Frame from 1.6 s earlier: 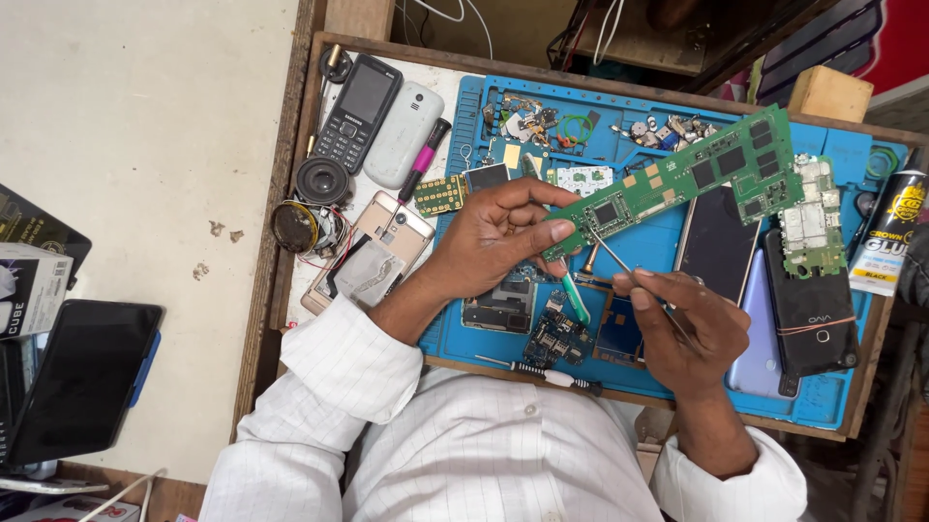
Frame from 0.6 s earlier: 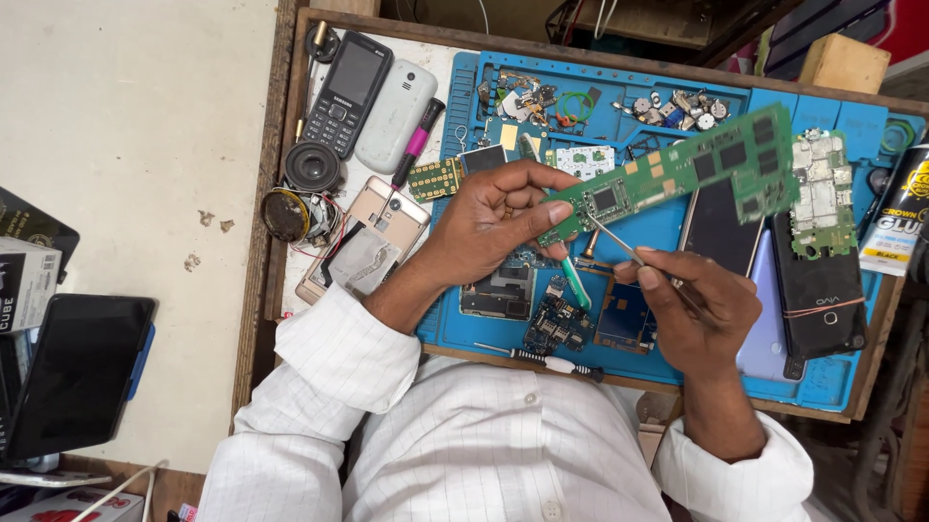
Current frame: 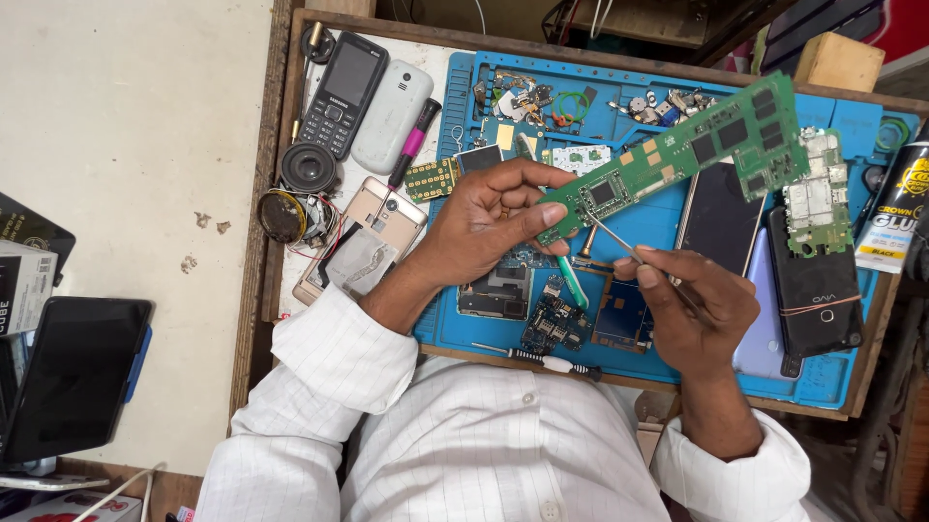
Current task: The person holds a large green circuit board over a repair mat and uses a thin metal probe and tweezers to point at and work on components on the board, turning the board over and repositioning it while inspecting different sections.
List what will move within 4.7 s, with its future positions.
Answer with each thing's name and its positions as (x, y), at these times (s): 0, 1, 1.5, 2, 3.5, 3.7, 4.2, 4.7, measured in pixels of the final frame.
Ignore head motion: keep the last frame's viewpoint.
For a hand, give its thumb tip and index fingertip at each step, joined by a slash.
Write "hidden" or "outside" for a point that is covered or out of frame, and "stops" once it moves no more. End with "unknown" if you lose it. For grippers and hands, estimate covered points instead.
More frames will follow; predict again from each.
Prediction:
large green circuit board: (685, 151) (684, 134) (680, 119) (685, 127) (686, 138) (684, 141) (700, 179) (686, 133)
left hand: (553, 212)/(573, 183) (559, 222)/(573, 184) (562, 233)/(570, 185) (563, 235)/(574, 190) (559, 229)/(573, 194) (558, 228)/(574, 193) (562, 232)/(583, 198) (558, 224)/(573, 187)

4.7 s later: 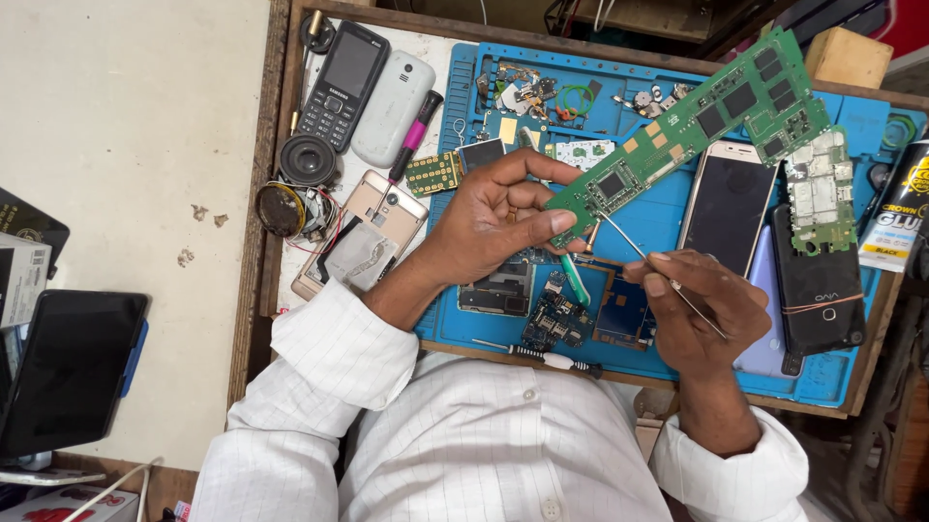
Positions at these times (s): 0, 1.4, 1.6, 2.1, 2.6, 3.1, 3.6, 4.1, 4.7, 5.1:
large green circuit board: (694, 128) (705, 167) (702, 156) (696, 181) (658, 179) (640, 176) (613, 219) (613, 233) (614, 232) (645, 187)
metal tweezers: (663, 276) (662, 285) (671, 281) (680, 273) (670, 261) (673, 263) (655, 276) (642, 277) (640, 277) (642, 269)
left hand: (562, 219)/(578, 181) (559, 215)/(582, 184) (557, 210)/(579, 177) (553, 205)/(578, 182) (539, 172)/(562, 150) (527, 160)/(547, 135) (521, 156)/(546, 145) (531, 167)/(556, 155) (531, 172)/(555, 157) (542, 177)/(551, 155)
right hand: (654, 271)/(658, 256) (651, 282)/(653, 267) (664, 280)/(666, 263) (674, 274)/(674, 255) (661, 258)/(663, 241) (666, 264)/(669, 248) (636, 275)/(648, 264) (623, 274)/(632, 269) (620, 275)/(629, 268) (624, 266)/(633, 261)

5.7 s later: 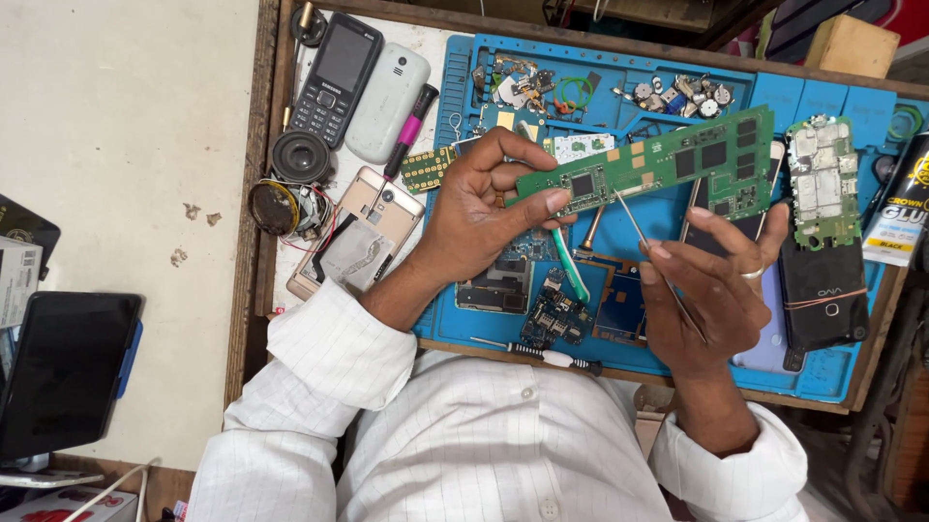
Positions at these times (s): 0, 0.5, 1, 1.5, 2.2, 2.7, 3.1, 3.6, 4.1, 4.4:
large green circuit board: (662, 162) (663, 139) (668, 141) (669, 141) (671, 149) (670, 153) (671, 159) (676, 169) stops
metal tweezers: (660, 268) (654, 274) (653, 272) (656, 270) (668, 262) (673, 260) (674, 256) (679, 259) (681, 262) (672, 268)
left hand: (556, 197)/(549, 167) (556, 199)/(539, 174) (561, 208)/(542, 181) stops
right hand: (639, 258)/(649, 260) (634, 269)/(646, 268) (634, 269)/(646, 265) (636, 267)/(648, 260) (660, 260)/(662, 251) (665, 261)/(666, 252) (671, 260)/(670, 251) (670, 263)/(669, 252) (677, 269)/(679, 255) (665, 272)/(666, 258)

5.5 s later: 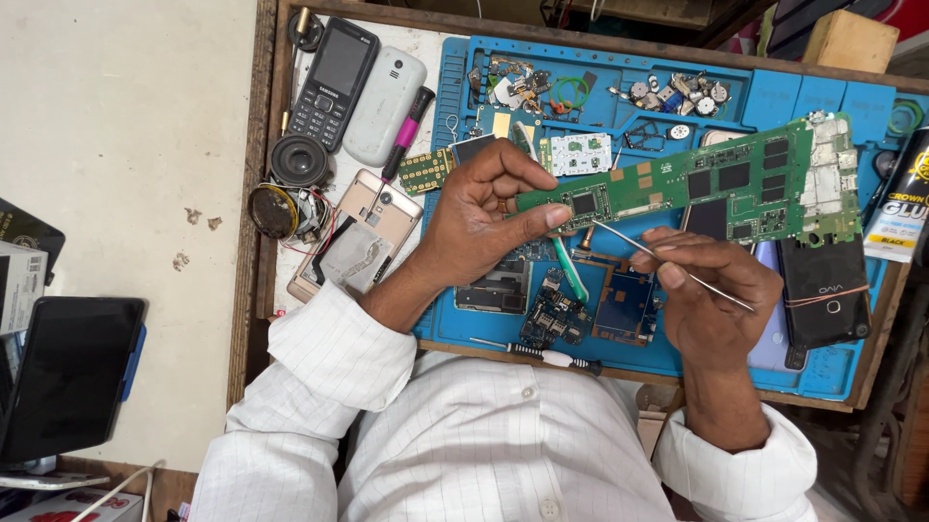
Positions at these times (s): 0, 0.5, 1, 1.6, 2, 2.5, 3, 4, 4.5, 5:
large green circuit board: (676, 183) (664, 171) (666, 210) (661, 213) (666, 214) (669, 200) (659, 208) (645, 205) (643, 205) (657, 198)
metal tweezers: (674, 265) (682, 247) (639, 264) (635, 264) (635, 260) (661, 274) (681, 261) (722, 234) (721, 236) hidden
left hand: (558, 215)/(544, 188) (562, 225)/(543, 197) (579, 264)/(568, 234) (582, 266)/(572, 238) (580, 255)/(572, 234) (566, 228)/(561, 202) (548, 201)/(564, 184) (576, 233)/(575, 212) (568, 221)/(569, 209) (527, 168)/(537, 153)
right hand: (667, 270)/(666, 258) (658, 263)/(655, 253) (607, 258)/(616, 251) (605, 255)/(616, 256) (609, 254)/(621, 256) (635, 266)/(651, 265) (806, 220)/(744, 219) (742, 225)/(708, 219) (738, 228)/(708, 223) (754, 219)/(723, 205)

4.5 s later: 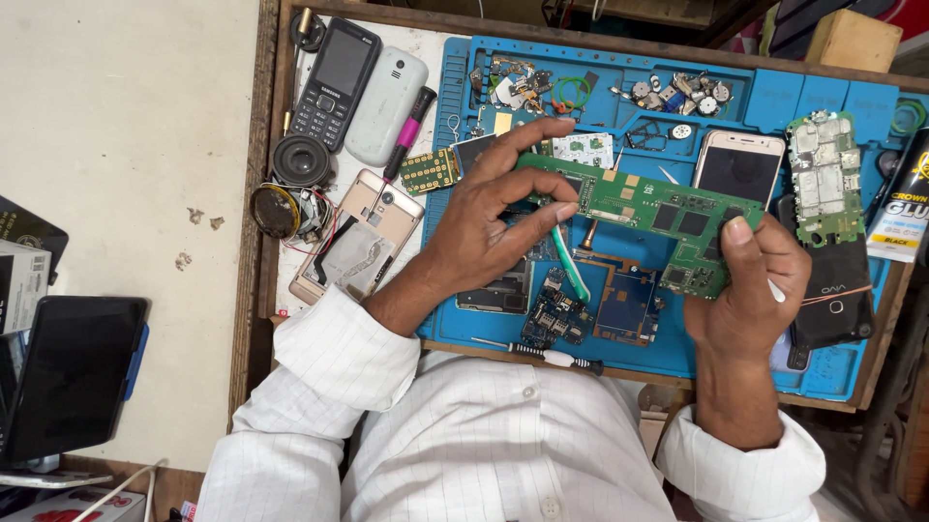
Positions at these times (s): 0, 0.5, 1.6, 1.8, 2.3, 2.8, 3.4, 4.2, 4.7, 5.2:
large green circuit board: (644, 204) (658, 197) (655, 197) (656, 197) (661, 194) (671, 196) (666, 188) (682, 181) (704, 170) (711, 168)
metal tweezers: (723, 235) hidden (730, 227) (732, 227) (734, 223) (746, 226) hidden hidden hidden hidden
left hand: (569, 221)/(570, 209) (528, 168)/(538, 152) (536, 176)/(538, 159) (535, 175)/(534, 158) (528, 173)/(532, 141) (531, 181)/(535, 147) (527, 169)/(537, 143) (497, 131)/(523, 127) (478, 122)/(510, 140) (501, 140)/(522, 132)
right hand: (740, 227)/(709, 222) (756, 218)/(724, 204) (751, 216)/(722, 204) (751, 216)/(723, 204) (754, 218)/(726, 205) (765, 227)/(735, 217) (761, 213)/(729, 201) (780, 215)/(739, 222) (803, 216)/(758, 219) (809, 213)/(760, 223)

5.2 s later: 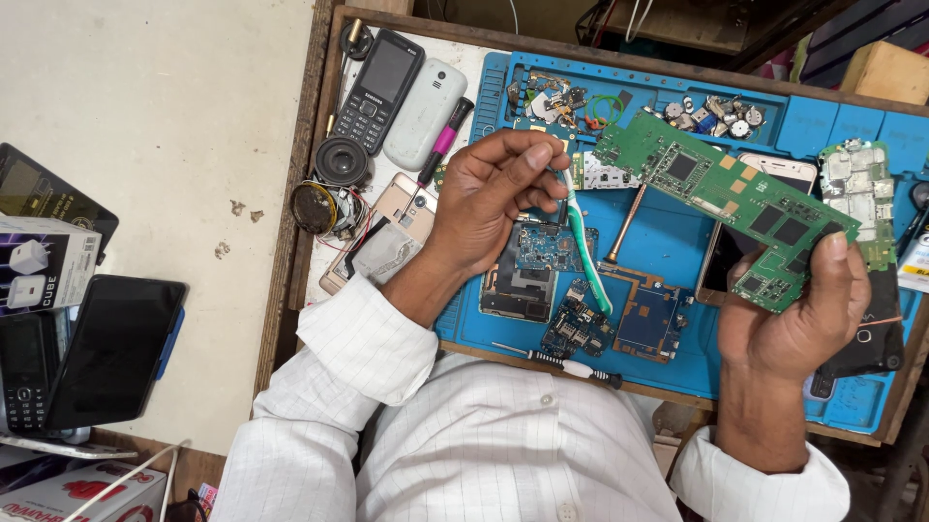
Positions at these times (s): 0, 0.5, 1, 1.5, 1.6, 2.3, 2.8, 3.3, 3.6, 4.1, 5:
large green circuit board: (740, 193) (740, 192) (737, 193) (734, 193) (734, 192) (734, 194) (734, 194) (732, 194) (732, 193) (732, 193) (685, 220)
left hand: (535, 154)/(556, 148) (543, 165)/(555, 158) (534, 149)/(554, 135) (538, 149)/(561, 135) (536, 147)/(564, 130) (536, 152)/(564, 124) (544, 158)/(563, 115) (562, 181)/(566, 129) (561, 178)/(566, 123) (569, 187)/(567, 130) (601, 241)/(594, 155)
right hand: (839, 242)/(788, 250) (835, 245)/(789, 249) (832, 245)/(786, 249) (830, 245)/(787, 247) (831, 243)/(786, 247) (830, 243)/(784, 248) (832, 242)/(785, 248) (831, 241)/(784, 248) (827, 243)/(784, 248) (834, 239)/(786, 246) (787, 247)/(751, 240)

